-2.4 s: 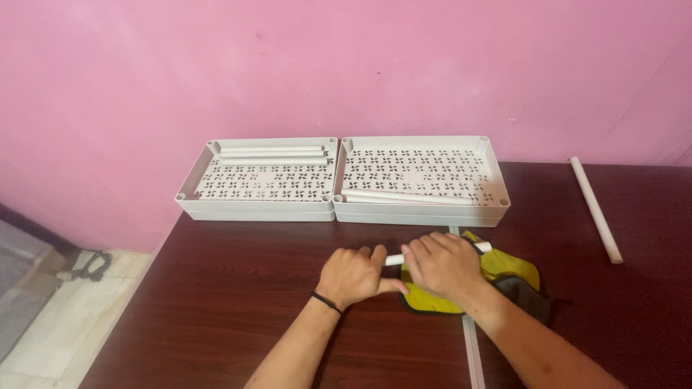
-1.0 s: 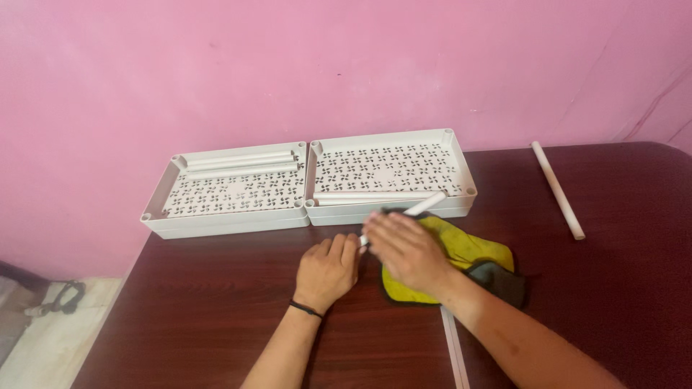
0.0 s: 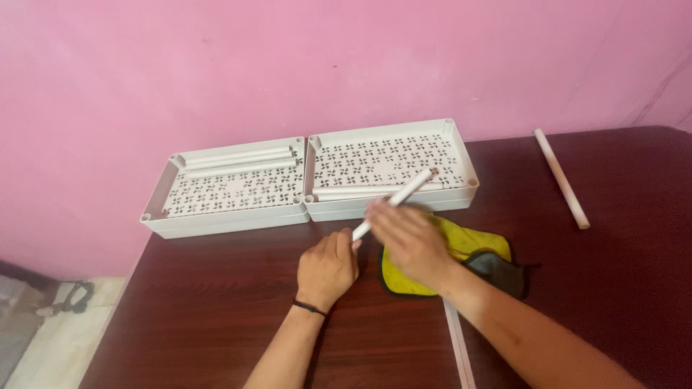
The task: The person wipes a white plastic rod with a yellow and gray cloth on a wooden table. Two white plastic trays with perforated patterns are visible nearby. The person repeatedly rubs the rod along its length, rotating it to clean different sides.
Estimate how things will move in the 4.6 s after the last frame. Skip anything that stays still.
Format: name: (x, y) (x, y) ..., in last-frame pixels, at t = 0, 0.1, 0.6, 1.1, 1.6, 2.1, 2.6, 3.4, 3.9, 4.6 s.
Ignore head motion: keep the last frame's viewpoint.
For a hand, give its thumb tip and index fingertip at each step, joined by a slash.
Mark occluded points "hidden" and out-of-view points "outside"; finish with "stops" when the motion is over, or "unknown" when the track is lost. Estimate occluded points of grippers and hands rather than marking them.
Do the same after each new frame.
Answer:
yellow and gray cloth: (454, 256) (452, 255) (455, 251) (458, 254) (459, 252) (461, 252) (458, 240) (453, 243) (452, 243) (457, 246)
left hand: (355, 240)/(348, 235) (356, 240)/(347, 236) (358, 242)/(348, 239) (362, 243)/(354, 235) (361, 242)/(352, 236) (351, 241)/(350, 236) (351, 240)/(346, 234) (360, 243)/(347, 235) (369, 245)/(354, 236) (362, 245)/(351, 234)
right hand: (387, 226)/(367, 216) (403, 213)/(388, 194) (417, 208)/(406, 182) (403, 216)/(388, 200) (399, 221)/(392, 207) (389, 225)/(382, 210) (386, 232)/(372, 216) (404, 206)/(396, 194) (403, 207)/(395, 198) (383, 226)/(368, 219)

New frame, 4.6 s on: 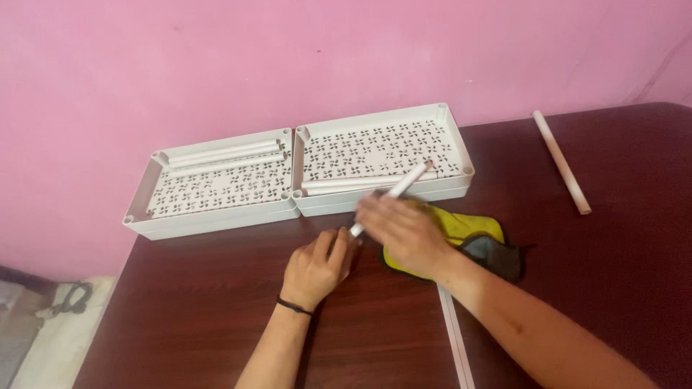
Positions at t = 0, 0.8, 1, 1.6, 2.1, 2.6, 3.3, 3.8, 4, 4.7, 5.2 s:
white plastic rod: (381, 205) (375, 207) (369, 209) (314, 216) (356, 203) (380, 207) (390, 204) (391, 210) (386, 210) (381, 210) (380, 215)
left hand: (355, 242)/(343, 231) (340, 237)/(331, 232) (329, 230)/(321, 221) (341, 232)/(291, 197) (360, 240)/(349, 219) (360, 244)/(352, 229) (360, 246)/(348, 250) stops
right hand: (377, 220)/(360, 214) (404, 195)/(396, 183) (410, 195)/(401, 185) (383, 239)/(371, 236) (378, 232)/(373, 226) (385, 219)/(377, 210) (366, 245)/(354, 230) (365, 244)/(361, 232) (394, 205)/(393, 196) (386, 223)/(373, 209) (420, 188)/(414, 166)

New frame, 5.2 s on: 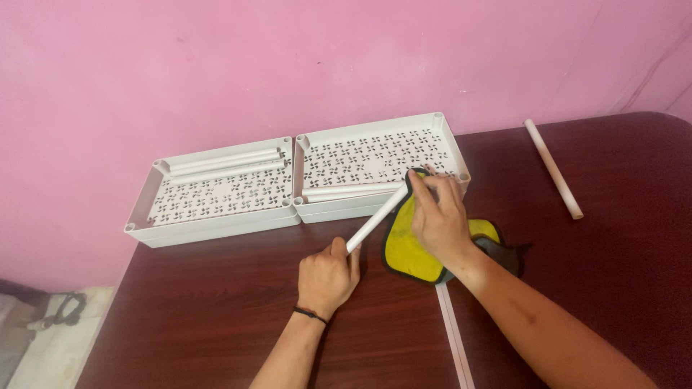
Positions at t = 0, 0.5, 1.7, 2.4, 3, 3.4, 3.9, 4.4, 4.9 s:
white plastic rod: (376, 219) (378, 210) (385, 197) (385, 202) (388, 210) (387, 207) (380, 212) (381, 208) (391, 201)
left hand: (358, 246)/(343, 257) (352, 245)/(340, 253) (355, 244)/(347, 234) (358, 246)/(347, 240) (361, 244)/(349, 251) (359, 242)/(348, 252) (354, 240)/(343, 249) (353, 240)/(343, 243) (355, 242)/(348, 234)
right hand: (415, 193)/(409, 172) (368, 245)/(352, 233) (371, 247)/(358, 237) (369, 227)/(365, 218) (385, 212)/(377, 203) (375, 223)/(368, 216) (412, 190)/(405, 178) (404, 191)/(399, 179) (371, 235)/(360, 227)

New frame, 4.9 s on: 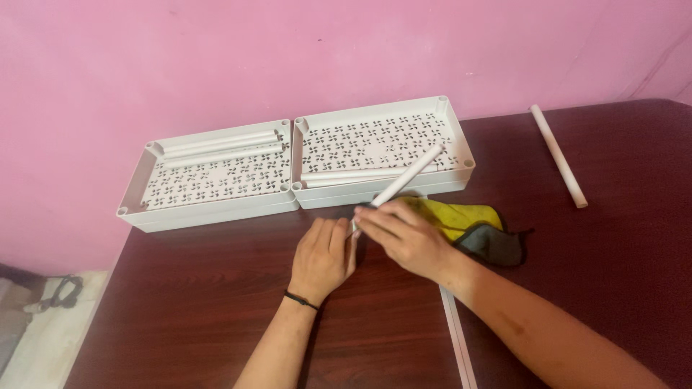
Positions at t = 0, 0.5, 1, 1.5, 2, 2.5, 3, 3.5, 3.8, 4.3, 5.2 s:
right hand: (371, 225)/(359, 217) (367, 237)/(353, 226) (362, 235)/(356, 227) (367, 245)/(358, 237) (365, 229)/(356, 222) (372, 220)/(367, 212) (391, 198)/(388, 191) (407, 188)/(401, 179) (369, 234)/(361, 228) (378, 224)/(367, 216) (370, 229)/(362, 221)

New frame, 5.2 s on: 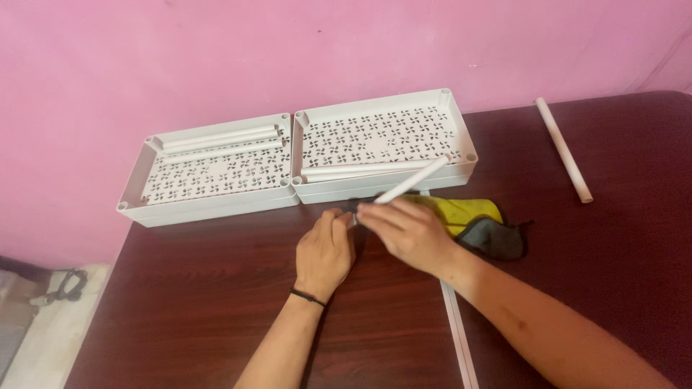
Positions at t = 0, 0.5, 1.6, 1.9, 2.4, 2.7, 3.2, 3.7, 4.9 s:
white plastic rod: (393, 193) (397, 198) (388, 206) (404, 215) (400, 214) (383, 204) (371, 198) (376, 198) (386, 194)
yellow and gray cloth: (456, 220) (459, 225) (445, 225) (455, 225) (454, 227) (446, 228) (444, 227) (446, 228) (456, 225)
left hand: (345, 227)/(347, 217) (357, 228)/(357, 213) (342, 226)/(334, 219) (364, 236)/(355, 223) (360, 237)/(353, 226) (352, 229)/(341, 223) (342, 222)/(334, 222) (346, 222)/(338, 221) (353, 226)/(344, 220)
right hand: (371, 224)/(363, 216) (380, 220)/(370, 213) (404, 181)/(415, 184) (366, 222)/(374, 217) (364, 231)/(364, 219) (386, 205)/(384, 190) (396, 188)/(382, 178) (393, 194)/(391, 182) (387, 208)/(380, 193)

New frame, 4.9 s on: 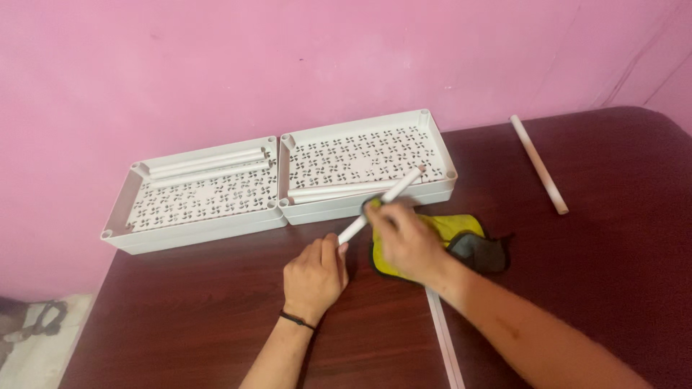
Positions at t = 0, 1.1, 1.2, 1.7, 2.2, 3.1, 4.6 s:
white plastic rod: (373, 211) (367, 216) (370, 217) (367, 220) (366, 218) (382, 228) (372, 233)
left hand: (343, 243)/(334, 237) (341, 244)/(332, 245) (344, 247)/(334, 247) (343, 242)/(330, 251) (338, 242)/(328, 246) (346, 249)/(336, 243) (344, 249)/(330, 238)
right hand: (375, 224)/(368, 210) (379, 214)/(371, 207) (365, 243)/(354, 234) (376, 222)/(369, 215) (382, 203)/(377, 191) (352, 244)/(355, 236) (394, 206)/(403, 215)

